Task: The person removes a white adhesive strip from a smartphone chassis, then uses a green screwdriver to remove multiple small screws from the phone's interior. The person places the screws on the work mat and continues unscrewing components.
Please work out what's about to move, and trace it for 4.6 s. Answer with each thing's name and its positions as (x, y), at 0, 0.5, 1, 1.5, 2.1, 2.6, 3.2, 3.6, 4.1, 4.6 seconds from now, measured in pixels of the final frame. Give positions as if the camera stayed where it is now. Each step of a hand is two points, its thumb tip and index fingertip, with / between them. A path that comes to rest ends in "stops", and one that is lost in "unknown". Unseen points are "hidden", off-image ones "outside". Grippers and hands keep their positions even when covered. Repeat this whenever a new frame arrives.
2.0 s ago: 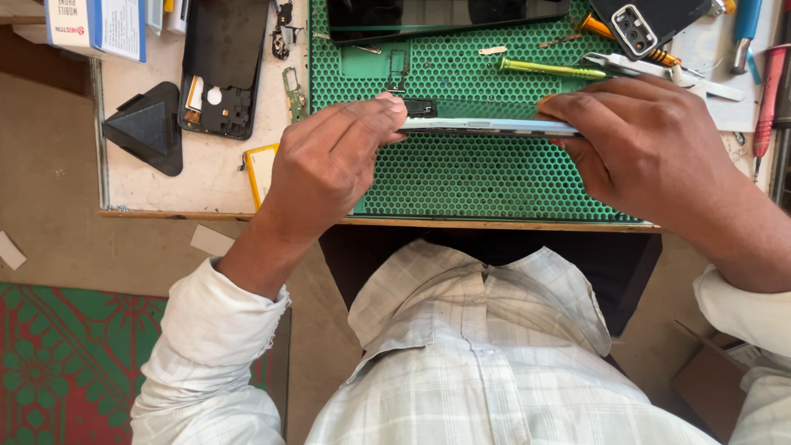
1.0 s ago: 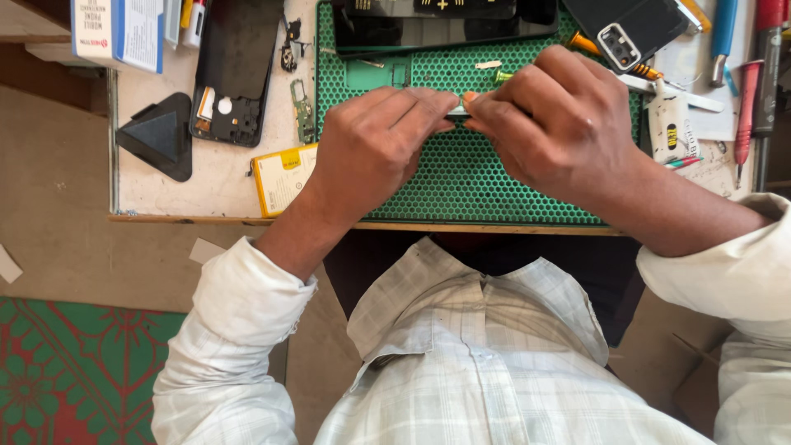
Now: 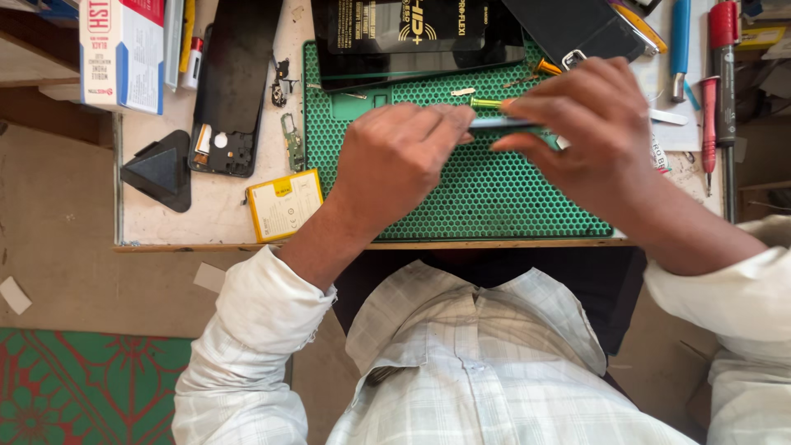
opened blue smartphone: (484, 124) (514, 129) (517, 134) (487, 136) (438, 164) (415, 180) (406, 194) (401, 198) (489, 172) (497, 172)
left hand: (471, 129)/(463, 110) (479, 145)/(484, 110) (499, 143)/(491, 125) (485, 152)/(444, 136) (455, 162)/(446, 132) (419, 171)/(406, 147) (379, 206)/(360, 185) (359, 215)/(342, 195) (462, 183)/(471, 145) (482, 180)/(487, 148)
right hand: (498, 151)/(518, 115) (535, 142)/(546, 102) (569, 126)/(587, 94) (526, 117)/(545, 80) (461, 160)/(475, 139) (463, 161)/(472, 148) (472, 175)/(477, 151) (486, 167)/(487, 153) (490, 179)/(517, 155) (533, 156)/(555, 147)

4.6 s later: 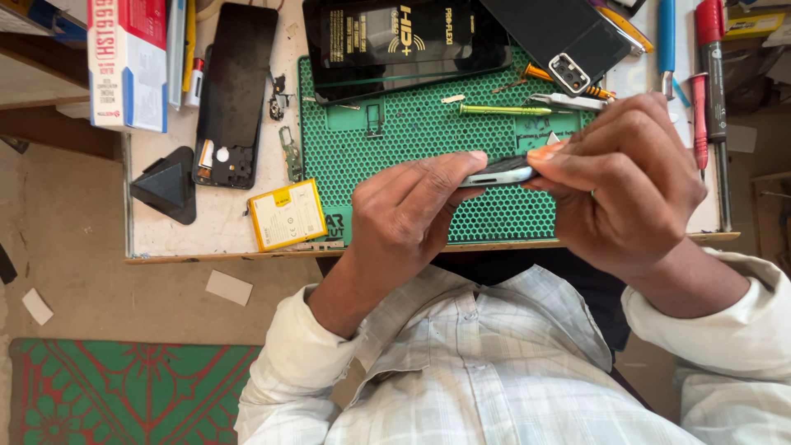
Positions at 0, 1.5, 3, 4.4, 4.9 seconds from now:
opened blue smartphone: (488, 176) (464, 183) (498, 134) (452, 180) (448, 180)
left hand: (475, 184)/(477, 153) (472, 192)/(468, 161) (447, 156)/(439, 134) (406, 233)/(392, 154) (422, 226)/(403, 174)
right hand: (524, 159)/(544, 150) (483, 188)/(495, 162) (562, 138)/(583, 119) (501, 218)/(490, 192) (466, 200)/(444, 185)

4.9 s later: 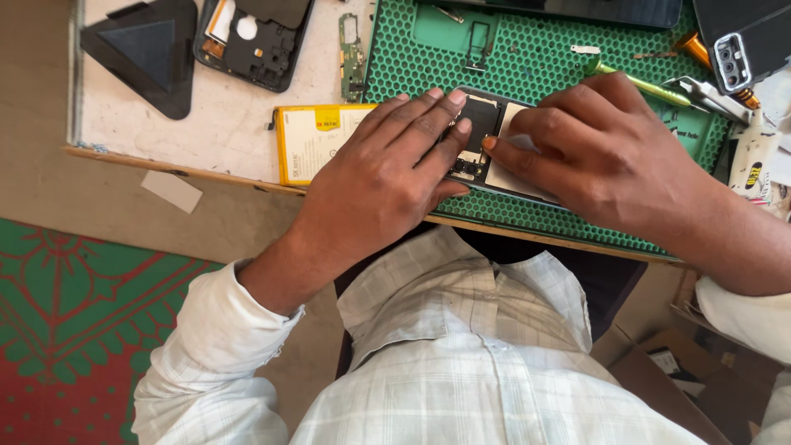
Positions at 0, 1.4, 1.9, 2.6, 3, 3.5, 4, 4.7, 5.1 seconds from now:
right hand: (514, 173)/(498, 151) (528, 169)/(496, 147) (525, 170)/(494, 151) (526, 173)/(490, 151) (531, 178)/(493, 150) (528, 169)/(491, 152) (531, 174)/(490, 150) (527, 175)/(493, 151) (524, 179)/(489, 153)

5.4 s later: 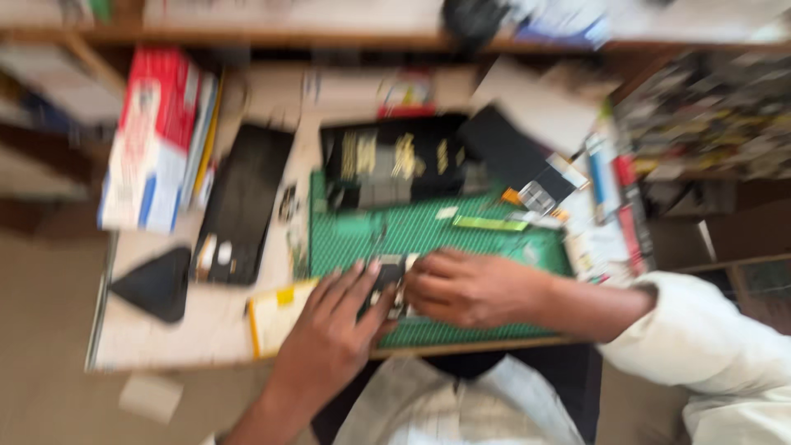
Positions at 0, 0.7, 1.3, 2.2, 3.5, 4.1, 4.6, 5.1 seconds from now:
left hand: (388, 321)/(388, 286) (387, 314)/(382, 281) (386, 311)/(381, 277) (380, 314)/(377, 280) (387, 316)/(383, 284) (404, 316)/(398, 279) (403, 318)/(400, 284) (384, 327)/(384, 290)
right hand: (435, 307)/(412, 288) (424, 301)/(403, 281) (430, 307)/(406, 284) (421, 301)/(393, 280) (645, 200)/(646, 169) (448, 294)/(423, 285) (458, 293)/(429, 287) (561, 205)/(548, 200)

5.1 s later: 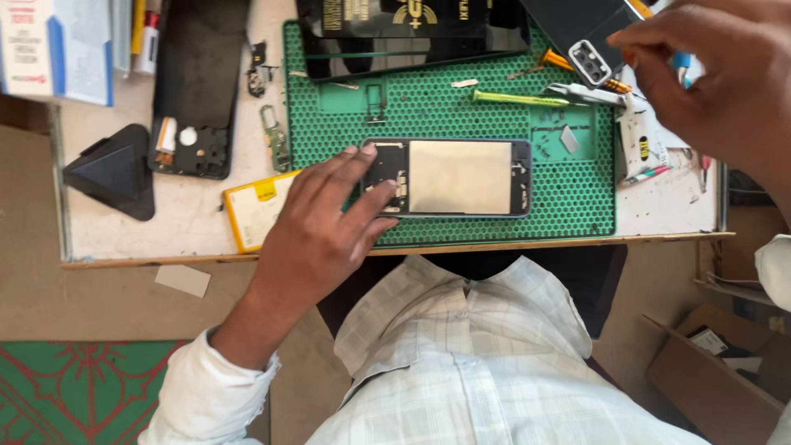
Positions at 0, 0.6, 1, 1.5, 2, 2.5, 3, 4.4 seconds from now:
small silver metal bracket: (465, 83) (451, 94) (443, 102) (432, 111) (419, 143) (435, 139) (425, 179) (422, 182)
left hand: (389, 224)/(388, 184) (390, 228)/(380, 149) (382, 205)/(363, 126) (420, 160)/(419, 142) (401, 150)/(421, 164) (396, 162)/(376, 151) (390, 191)/(381, 181) (414, 214)/(404, 185)
right hand: (618, 76)/(603, 69) (460, 89)/(463, 81) (479, 82)/(487, 73) (447, 119)/(437, 98) (431, 150)/(426, 144) (446, 137)/(444, 122) (432, 177)/(428, 161) (432, 170)/(425, 159)

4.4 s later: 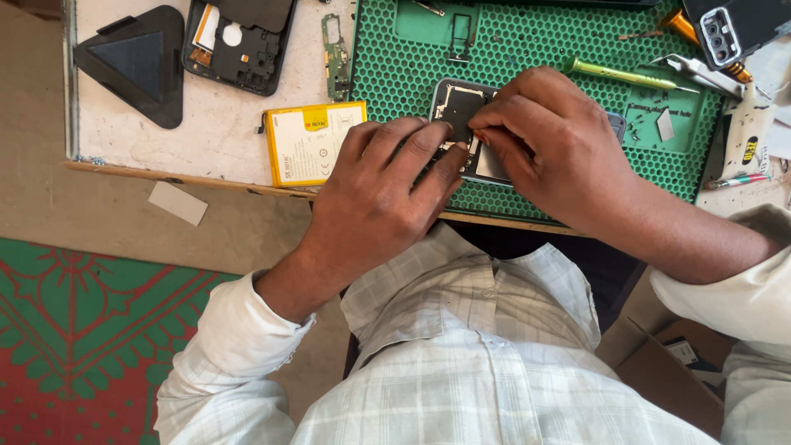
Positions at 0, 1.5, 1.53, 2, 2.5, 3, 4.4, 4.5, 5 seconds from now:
green screwdriver: (628, 77) (628, 77) (628, 77) (628, 77) (628, 77) (673, 15) (742, 150) (767, 133) (699, 48)
left hand: (457, 179)/(456, 145) (469, 200)/(469, 146) (469, 200)/(469, 146) (456, 190)/(464, 152) (448, 188)/(458, 145) (522, 119)/(532, 104) (522, 120)/(507, 104) (490, 120)/(475, 106) (482, 133)/(476, 119)
right hand: (485, 134)/(481, 120) (493, 146)/(476, 127) (496, 149)/(476, 127) (536, 161)/(494, 120) (623, 91)/(634, 60) (619, 54)/(630, 29) (662, 165)/(752, 125) (682, 145)/(714, 126) (553, 112)/outside

